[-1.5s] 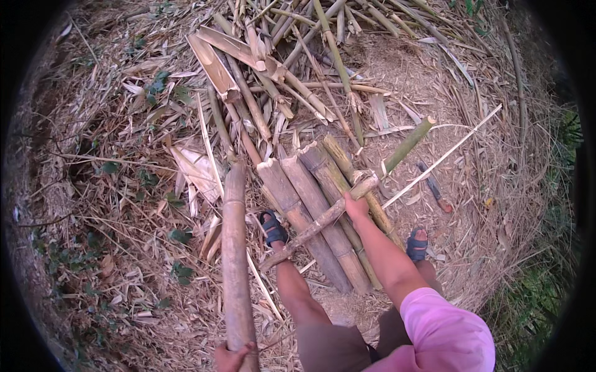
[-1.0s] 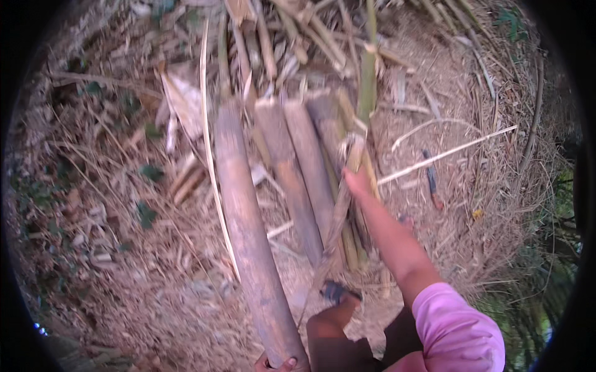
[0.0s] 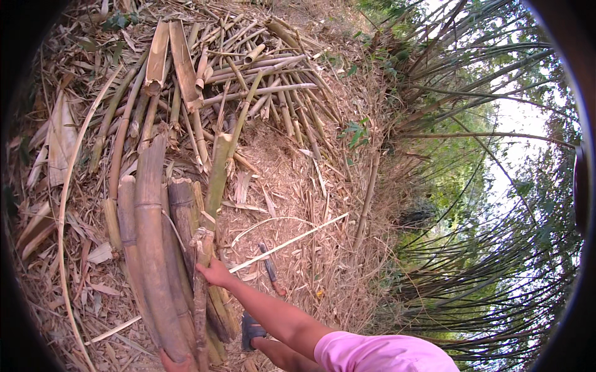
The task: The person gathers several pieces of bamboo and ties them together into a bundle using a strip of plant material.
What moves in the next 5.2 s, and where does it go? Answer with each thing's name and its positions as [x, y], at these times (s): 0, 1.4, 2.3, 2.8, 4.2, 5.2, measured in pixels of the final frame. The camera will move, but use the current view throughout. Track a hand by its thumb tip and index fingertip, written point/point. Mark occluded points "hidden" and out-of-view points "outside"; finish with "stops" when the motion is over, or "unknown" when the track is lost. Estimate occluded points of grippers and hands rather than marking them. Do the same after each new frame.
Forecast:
long thick green-brown bamboo piece: [152, 256] [150, 238] [190, 245] stops
slender cracked green bamboo piece: [207, 242] [183, 245] [210, 249] stops
thin pale bamboo strip: [242, 266] [242, 266] [250, 247] [195, 260] [192, 276] [174, 278]
left hand: [190, 357]/[163, 345] [194, 289]/[169, 280] [142, 306]/[133, 307] [120, 325]/[126, 328] [135, 320]/[139, 320] [160, 274]/[159, 268]
right hand: [196, 264]/[204, 262] [265, 262]/[266, 266] [256, 244]/[253, 237] [206, 272]/[201, 265] [210, 278]/[211, 277] [202, 276]/[199, 275]

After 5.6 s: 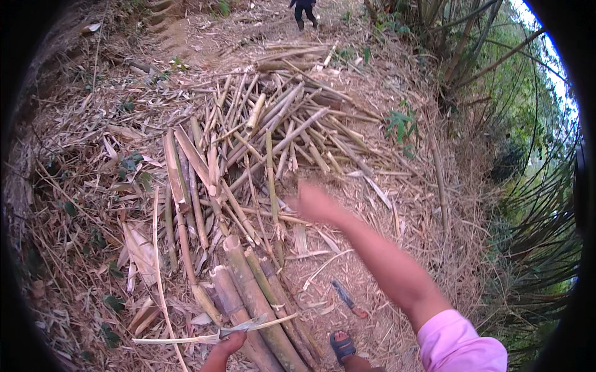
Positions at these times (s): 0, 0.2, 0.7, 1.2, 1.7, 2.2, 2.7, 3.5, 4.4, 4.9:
thin pale bamboo strip: [265, 325] [269, 323] [263, 325] [223, 341] [216, 344] [276, 331] [265, 334] [264, 333] [266, 333] [261, 335]
left hand: [237, 332]/[239, 328] [236, 328]/[239, 324] [252, 328]/[252, 322] [260, 342]/[260, 341] [258, 345]/[257, 341] [263, 341]/[261, 338] [264, 342]/[256, 335] [257, 341]/[251, 344] [255, 347]/[255, 351] [258, 346]/[266, 352]
right hand: [292, 197]/[302, 184] [280, 97]/[283, 109] [199, 218]/[207, 219] [249, 336]/[251, 323] [230, 308]/[230, 303] [258, 286]/[265, 263] [267, 344]/[281, 338] [277, 329]/[288, 321] [283, 312]/[289, 305] [268, 305]/[272, 297]

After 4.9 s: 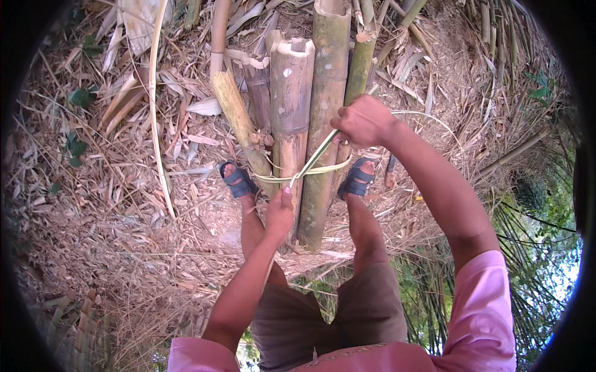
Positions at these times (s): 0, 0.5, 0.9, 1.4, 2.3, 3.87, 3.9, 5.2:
thin pale bamboo strip: [300, 174] [299, 178] [207, 145] [277, 177] [324, 151] [300, 181] [299, 181] [312, 207]
left hand: [286, 188]/[288, 196] [304, 185]/[317, 188] [304, 164]/[313, 152] [298, 149]/[300, 140] [319, 149]/[312, 142] [356, 194]/[360, 187] [356, 193]/[361, 186] [268, 207]/[256, 203]
right hand: [338, 137]/[349, 126] [288, 128]/[294, 124] [235, 178]/[238, 171] [268, 148]/[261, 135] [349, 136]/[352, 130] [305, 223]/[315, 210] [304, 222]/[314, 207] [324, 227]/[331, 220]

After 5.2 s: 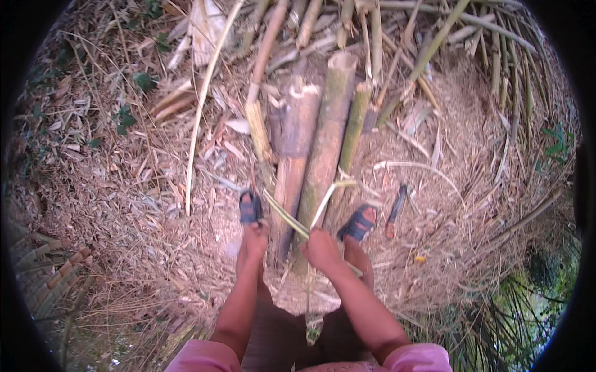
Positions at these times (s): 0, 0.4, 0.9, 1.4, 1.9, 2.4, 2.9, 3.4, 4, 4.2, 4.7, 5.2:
long thick green-brown bamboo piece: [323, 163] [323, 163] [323, 163] [323, 163] [323, 163] [323, 163] [338, 189] [345, 183] [335, 182] [316, 191] stops
thin pale bamboo strip: [298, 227] [297, 238] [292, 253] [295, 261] [284, 260] [296, 265] [287, 255] [292, 255] [293, 263] [292, 261] [291, 270] [288, 256]
thick pinkish-brown bamboo piece: [291, 174] [297, 181] [295, 181] [304, 172] [302, 183] [304, 183] [284, 195] stops
left hand: [267, 226]/[259, 221] [296, 235]/[284, 226] [293, 235]/[283, 228] [301, 229]/[291, 221] [300, 237]/[282, 226] [291, 236]/[281, 231] [322, 265]/[301, 248] [327, 266]/[307, 250] [322, 265]/[313, 254] [314, 243]/[335, 256] [328, 252]/[327, 259] [327, 265]/[333, 267]
right hand: [303, 247]/[312, 243] [298, 254]/[307, 251] [292, 275]/[303, 272] [298, 282]/[300, 282] [293, 277]/[296, 268] [311, 284]/[309, 276] [295, 281]/[302, 273] [299, 285]/[309, 276] [297, 284]/[310, 278] [296, 285]/[310, 278] [291, 286]/[310, 280] [284, 283]/[288, 262]

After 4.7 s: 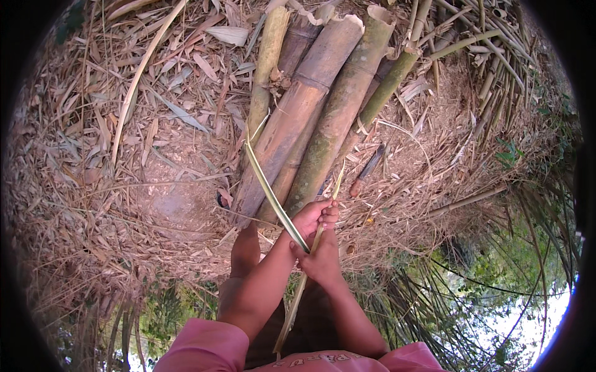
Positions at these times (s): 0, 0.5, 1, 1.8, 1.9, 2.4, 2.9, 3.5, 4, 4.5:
thin pale bamboo strip: [287, 221] [281, 201] [275, 178] [314, 160] [311, 164] [302, 186] [296, 184] [290, 169] [303, 169] [299, 162]
left hand: [333, 198]/[334, 206] [329, 214]/[334, 216] [319, 208]/[322, 210] [303, 202]/[299, 212] [301, 200]/[296, 209] [296, 190]/[297, 194] [297, 185]/[299, 188] [285, 183]/[279, 178] [296, 183]/[287, 172] [294, 165]/[289, 143]
right hand: [296, 244]/[320, 233] [287, 239]/[296, 209] [266, 196]/[278, 209] [338, 176]/[344, 173] [341, 185]/[343, 181] [312, 200]/[314, 201] [287, 201]/[292, 201] [250, 155]/[257, 148] [281, 178]/[276, 164] [284, 157]/[276, 148]

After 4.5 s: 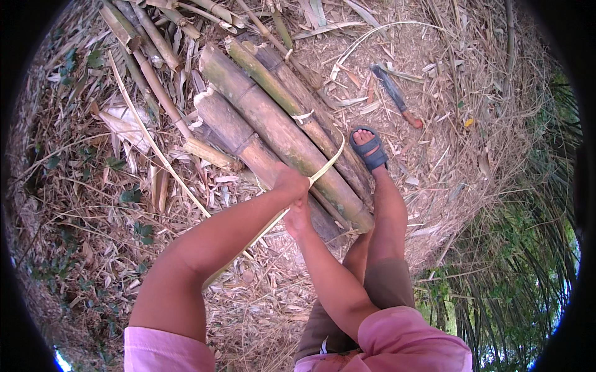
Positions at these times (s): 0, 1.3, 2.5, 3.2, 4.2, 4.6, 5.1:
thin pale bamboo strip: [313, 179] [323, 184] [323, 170] [323, 163] [343, 141] [339, 156] [322, 171]
left hand: [305, 189]/[291, 177] [316, 234]/[307, 243] [325, 183]/[323, 152] [329, 162]/[327, 150] [323, 189]/[308, 195] [337, 181]/[312, 171] [335, 246]/[317, 231]
right hand: [298, 189]/[290, 188] [312, 204]/[323, 207] [329, 164]/[339, 153] [326, 143]/[306, 145] [337, 123]/[346, 119] [364, 175]/[362, 172] [322, 194]/[323, 193]

